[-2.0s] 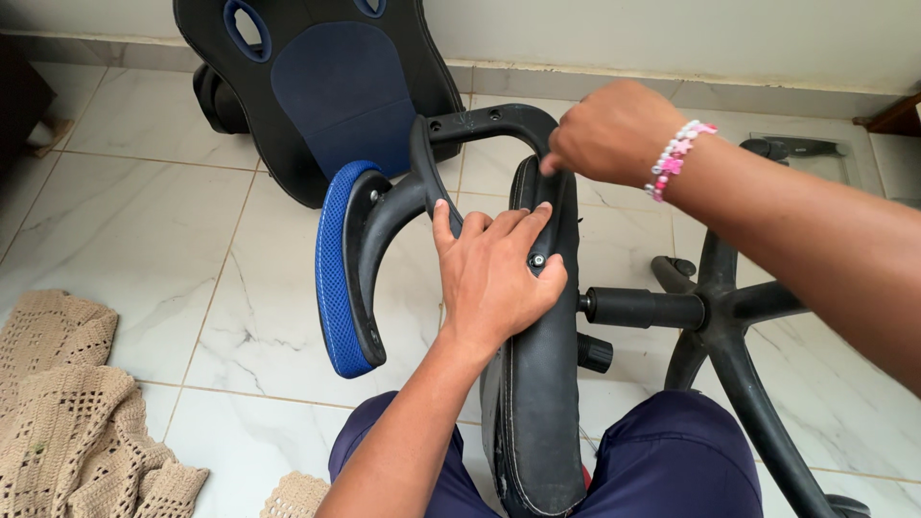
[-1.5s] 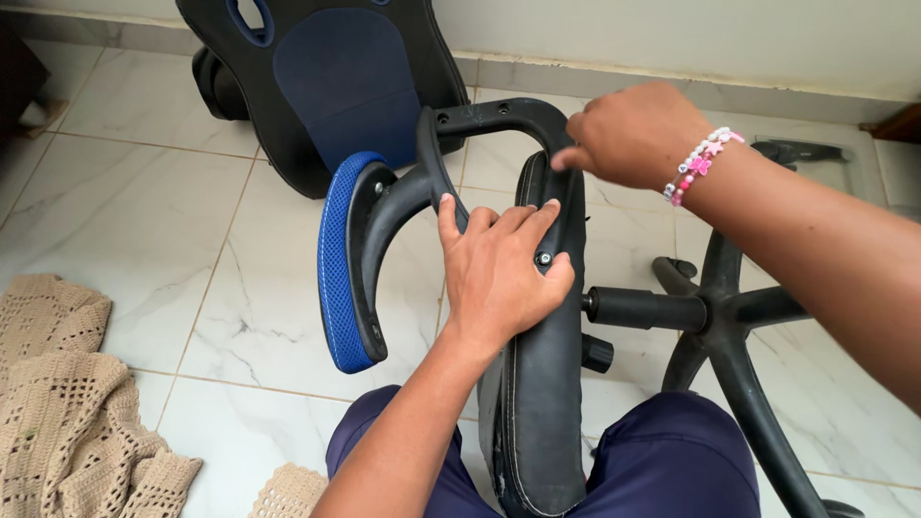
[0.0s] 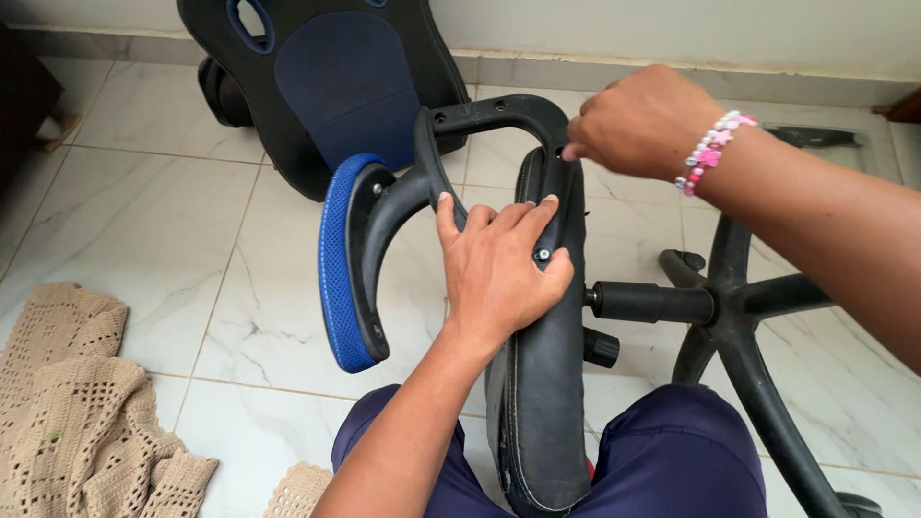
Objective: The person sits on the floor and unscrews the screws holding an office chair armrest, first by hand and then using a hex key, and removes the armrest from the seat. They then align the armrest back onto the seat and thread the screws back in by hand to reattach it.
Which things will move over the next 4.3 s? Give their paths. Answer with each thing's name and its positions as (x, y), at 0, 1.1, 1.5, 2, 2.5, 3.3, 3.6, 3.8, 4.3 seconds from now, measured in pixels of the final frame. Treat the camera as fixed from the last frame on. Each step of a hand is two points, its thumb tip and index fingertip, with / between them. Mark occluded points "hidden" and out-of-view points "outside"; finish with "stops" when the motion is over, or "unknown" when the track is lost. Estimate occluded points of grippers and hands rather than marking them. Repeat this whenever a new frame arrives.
right hand: (561, 160)/(591, 146) (550, 134)/(584, 122) (559, 137)/(598, 144) (557, 160)/(611, 154) (574, 146)/(573, 145) (560, 150)/(579, 132) (557, 135)/(595, 131) (557, 126)/(599, 168) (554, 158)/(606, 151)

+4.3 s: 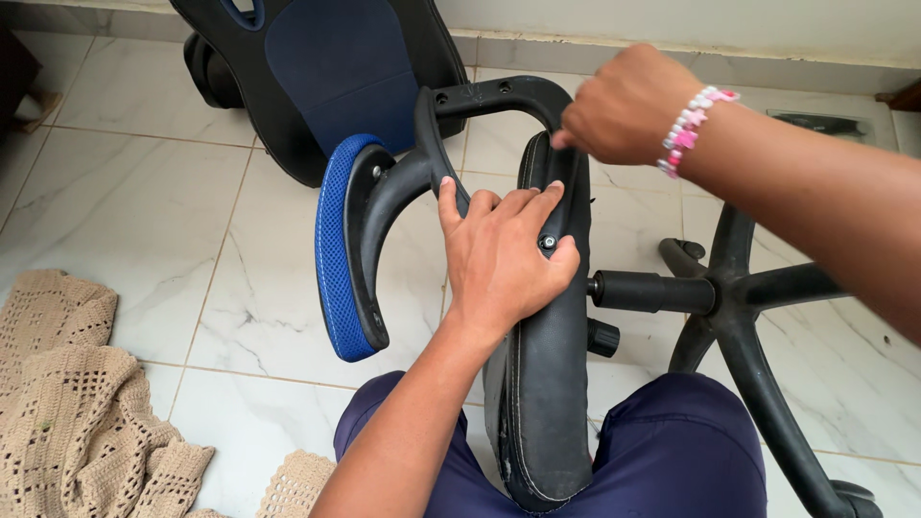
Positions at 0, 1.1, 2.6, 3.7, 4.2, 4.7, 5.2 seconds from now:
left hand: (564, 242)/(555, 185) (567, 236)/(555, 180) (586, 276)/(554, 213) (551, 264)/(526, 226) (556, 272)/(533, 193) (563, 273)/(519, 176) (572, 281)/(481, 188)
right hand: (558, 144)/(611, 137) (550, 110)/(588, 140) (559, 234)/(562, 231) (545, 189)/(585, 224) (546, 217)/(598, 189) (553, 230)/(603, 214) (563, 231)/(616, 208)

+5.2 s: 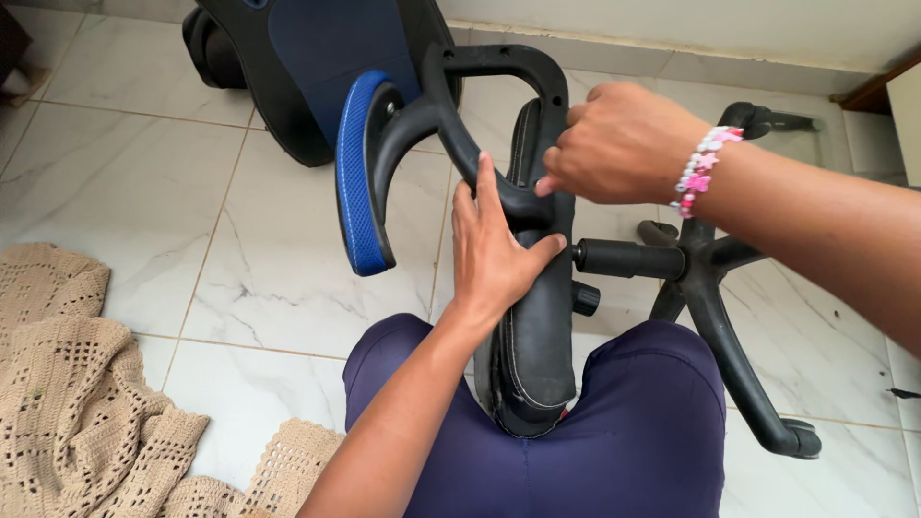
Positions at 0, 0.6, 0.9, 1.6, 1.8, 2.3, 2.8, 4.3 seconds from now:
right hand: (550, 194)/(597, 173) (553, 196)/(581, 168) (547, 171)/(596, 180) (541, 142)/(565, 179) (543, 183)/(594, 168) (542, 164)/(580, 198) (541, 170)/(590, 171) (533, 200)/(566, 178)

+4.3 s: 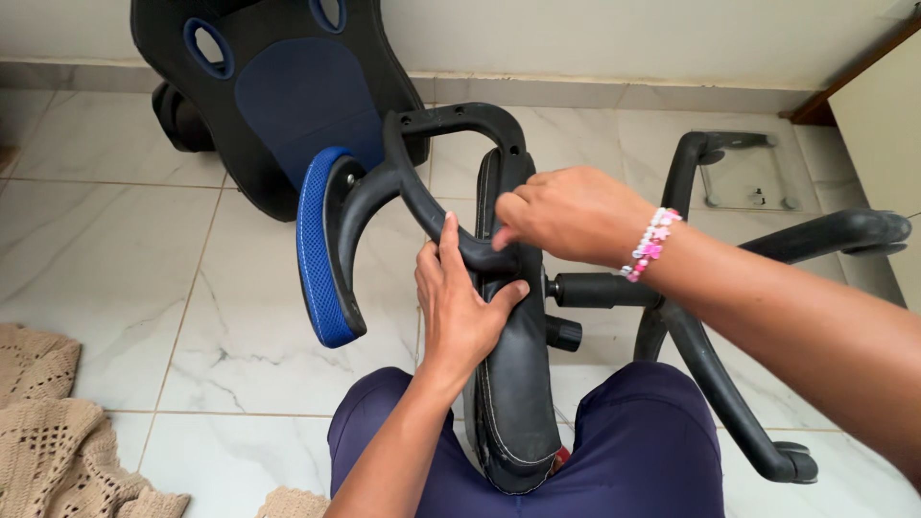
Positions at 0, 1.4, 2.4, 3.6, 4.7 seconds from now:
right hand: (503, 245)/(533, 221) (518, 236)/(544, 212) (528, 236)/(552, 215) (512, 216)/(552, 205) (523, 213)/(526, 197)

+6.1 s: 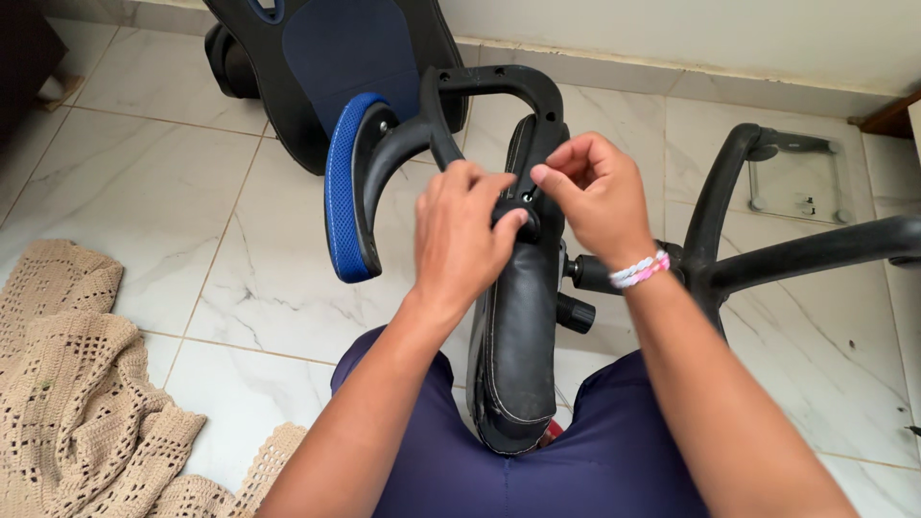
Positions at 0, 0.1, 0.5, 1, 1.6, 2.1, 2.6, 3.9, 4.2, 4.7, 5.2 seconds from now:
left hand: (521, 217)/(511, 180) (532, 210)/(530, 183) (532, 191)/(524, 183) (535, 191)/(530, 190) (526, 185)/(528, 179) (547, 194)/(530, 183) (540, 189)/(540, 189) (512, 190)/(508, 159) (510, 192)/(512, 177) (509, 194)/(511, 180) (503, 218)/(503, 207)
right hand: (530, 164)/(548, 158) (541, 166)/(557, 171) (543, 185)/(533, 177) (534, 171)/(539, 158) (520, 176)/(539, 169) (533, 160)/(543, 156) (541, 181)/(534, 169) (536, 150)/(560, 185) (539, 173)/(580, 164) (531, 206)/(559, 184) (528, 177)/(558, 207)

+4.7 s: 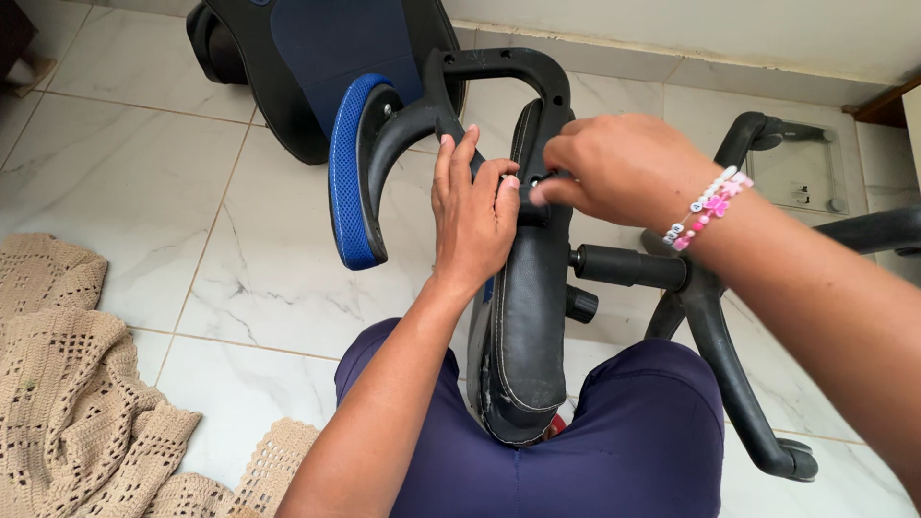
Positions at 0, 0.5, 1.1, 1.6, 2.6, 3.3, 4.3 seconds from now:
black hex key: (543, 178) (537, 192) (528, 219) (533, 220) stops
silver screw: (534, 184) (529, 205) (522, 224) (527, 222) stops
left hand: (512, 186)/(513, 171) (506, 210)/(505, 198) (503, 231)/(503, 220) stops
right hand: (536, 197)/(563, 175) (532, 168)/(561, 198) (541, 226)/(578, 212) (554, 249)/(569, 230) (527, 201)/(560, 231) (536, 234)/(560, 210) (543, 203)/(587, 216)

